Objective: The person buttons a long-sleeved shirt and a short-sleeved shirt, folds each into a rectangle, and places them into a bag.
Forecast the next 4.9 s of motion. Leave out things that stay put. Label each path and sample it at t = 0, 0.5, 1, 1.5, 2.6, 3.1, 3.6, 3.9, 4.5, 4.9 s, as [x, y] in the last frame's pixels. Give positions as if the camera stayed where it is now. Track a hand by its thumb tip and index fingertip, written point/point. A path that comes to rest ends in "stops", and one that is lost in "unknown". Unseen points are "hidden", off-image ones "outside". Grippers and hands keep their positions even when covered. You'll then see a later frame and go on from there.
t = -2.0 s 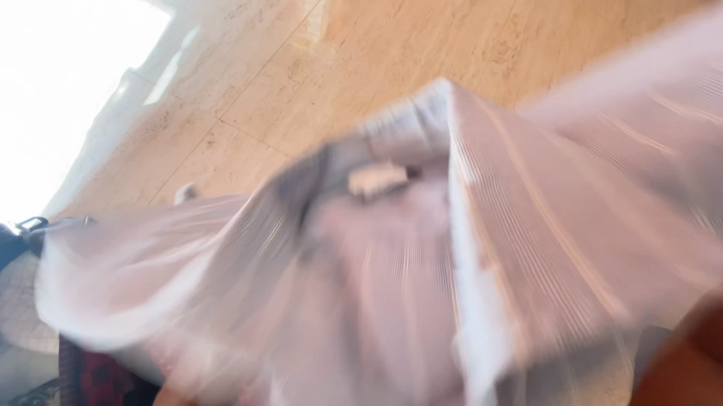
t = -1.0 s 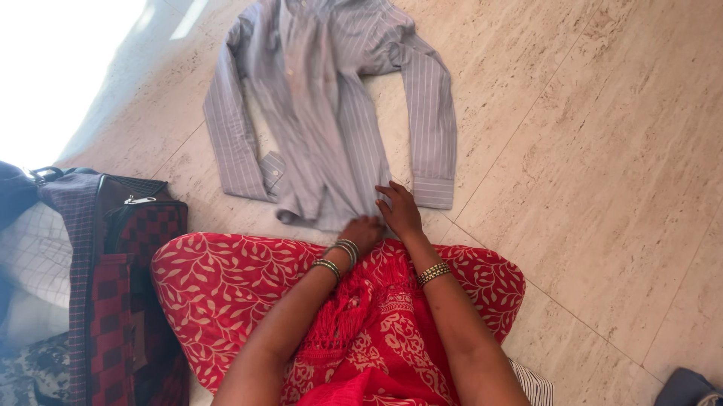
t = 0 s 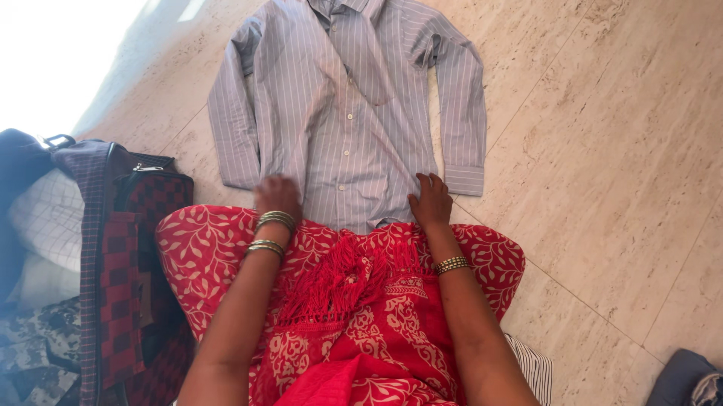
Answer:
gray pinstriped long-sleeved shirt: [346, 113] [345, 114] [343, 120] [347, 119] [343, 123] [339, 124] [342, 123] [341, 123] [344, 129] [345, 131]
left hand: [294, 203]/[288, 186] [325, 202]/[323, 199] [345, 201]/[332, 191] [358, 207]/[358, 204] [353, 204]/[348, 201] [350, 202]/[345, 197] [353, 204]/[348, 205] [343, 188]/[337, 175] [355, 199]/[349, 193] [357, 204]/[349, 201]
right hand: [412, 196]/[420, 174] [434, 200]/[432, 183] [375, 221]/[370, 215] [369, 213]/[368, 208] [364, 215]/[360, 206] [368, 209]/[358, 202] [354, 221]/[357, 194] [350, 230]/[351, 212] [366, 197]/[365, 192] [359, 202]/[360, 197]

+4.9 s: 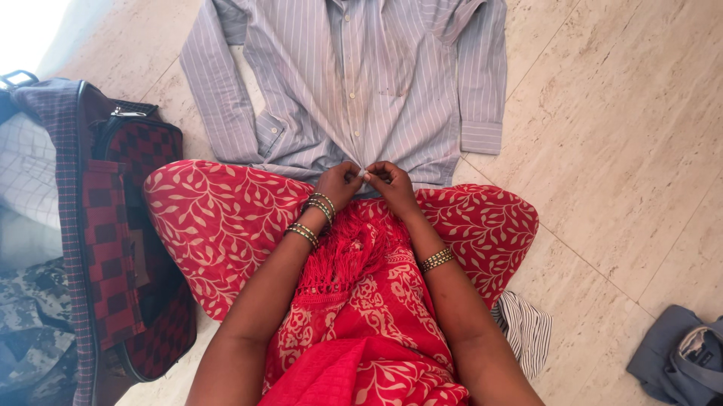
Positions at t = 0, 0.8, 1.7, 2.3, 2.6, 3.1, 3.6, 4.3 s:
gray pinstriped long-sleeved shirt: [352, 96] [355, 105] [357, 104] [356, 124] [357, 123] [359, 122] [356, 121] [356, 134]
left hand: [364, 177]/[356, 174] [360, 172]/[356, 168] [360, 168]/[353, 163] [362, 181]/[356, 176] [362, 178]/[355, 177] [362, 175]/[356, 173] [358, 169]/[355, 162] [367, 194]/[362, 189]
right hand: [367, 176]/[367, 170] [370, 186]/[366, 173] [368, 199]/[362, 187] [367, 182]/[369, 177] [369, 178]/[370, 174] [370, 181]/[368, 173] [376, 187]/[361, 170] [386, 186]/[374, 180]

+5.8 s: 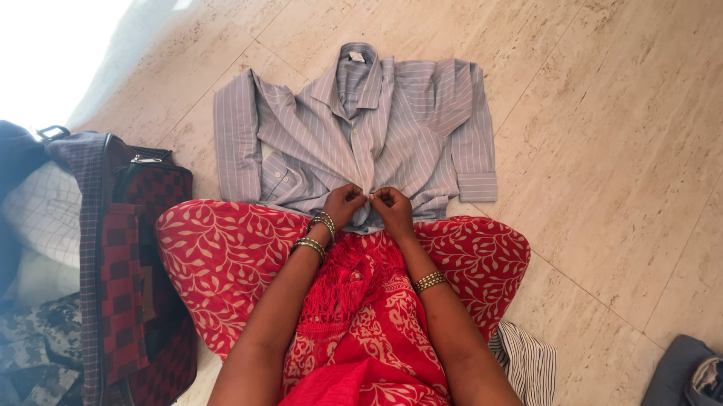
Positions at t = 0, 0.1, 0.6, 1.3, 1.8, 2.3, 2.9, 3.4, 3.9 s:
gray pinstriped long-sleeved shirt: [363, 158] [363, 157] [362, 161] [376, 186] [376, 189] [374, 113] [351, 101] [356, 112] [362, 112]
left hand: [364, 199]/[361, 198] [365, 197]/[362, 197] [363, 203]/[361, 189] [351, 198]/[350, 197] [329, 169]/[325, 156] [297, 16]/[284, 21] [334, 174]/[326, 157] [329, 228]/[327, 229] [355, 222]/[356, 219]
right hand: [371, 198]/[373, 197] [373, 197]/[375, 195] [387, 199]/[389, 185] [412, 196]/[417, 193] [414, 143]/[415, 115] [481, 28]/[487, 31] [407, 183]/[417, 155] [438, 215]/[435, 209] [387, 216]/[382, 198]

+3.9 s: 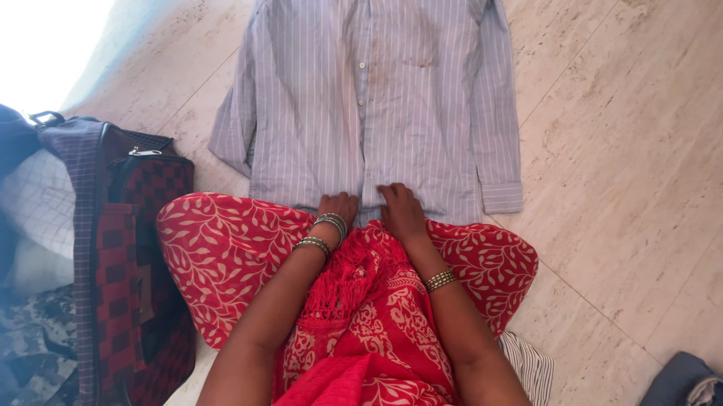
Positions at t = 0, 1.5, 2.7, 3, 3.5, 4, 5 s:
gray pinstriped long-sleeved shirt: [364, 92] [351, 100] [356, 104] stops
left hand: [350, 208]/[350, 204] [350, 170]/[346, 164] [364, 171]/[365, 166] stops
right hand: [385, 207]/[382, 188] [369, 169]/[372, 164] [377, 175]/[373, 170] [375, 175]/[372, 169] [375, 174]/[373, 168] stops

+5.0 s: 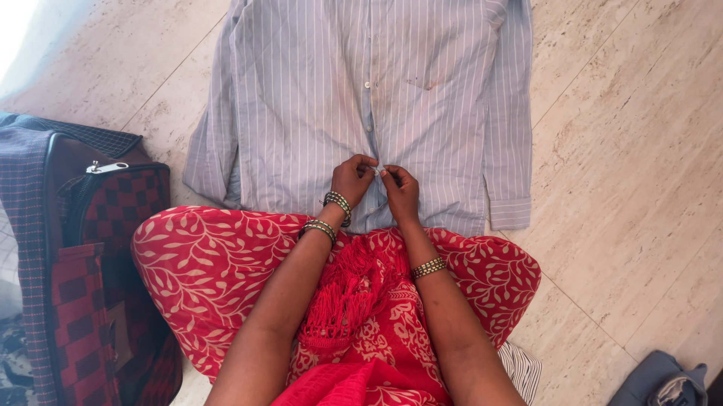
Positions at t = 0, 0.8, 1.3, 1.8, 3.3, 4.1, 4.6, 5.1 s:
gray pinstriped long-sleeved shirt: [367, 95] [368, 93] [368, 93] [374, 92] [378, 110] [376, 107] [379, 117] [375, 113]
left hand: [371, 171]/[373, 163] [369, 168]/[369, 161] [370, 169]/[368, 158] [371, 183]/[367, 178] [366, 206]/[368, 195] [365, 200]/[363, 186] [361, 216]/[362, 189] [360, 210]/[364, 202]
right hand: [382, 172]/[381, 169] [382, 173]/[379, 168] [379, 172]/[380, 168] [380, 200]/[391, 194] [381, 219]/[377, 211] [373, 221]/[381, 213] [391, 222]/[394, 208] [424, 217]/[426, 212]

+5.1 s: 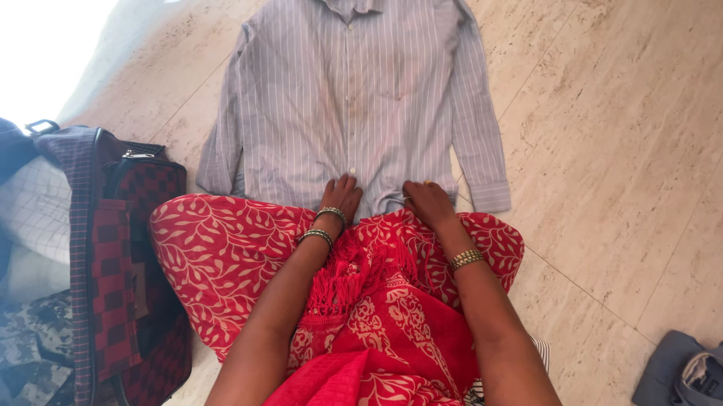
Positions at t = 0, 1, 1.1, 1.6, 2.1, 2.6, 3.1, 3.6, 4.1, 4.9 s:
gray pinstriped long-sleeved shirt: [352, 115] [367, 143] [368, 144] [370, 146] [370, 145] [368, 146] [367, 147] [366, 148] [369, 150] [369, 155]
left hand: [352, 200]/[355, 193] [362, 194]/[365, 189] [363, 196]/[363, 192] [370, 192]/[365, 190] [372, 194]/[368, 192] [369, 191]/[367, 188] [371, 190]/[369, 188] [367, 191]/[362, 179] [366, 198]/[364, 189] [365, 188]/[365, 181]
right hand: [407, 197]/[409, 193] [371, 201]/[378, 193] [373, 198]/[378, 193] [380, 194]/[382, 189] [379, 193]/[382, 189] [379, 191]/[377, 189] [370, 195]/[375, 189] [375, 192]/[374, 190] [378, 186]/[382, 183] [370, 186]/[386, 175]

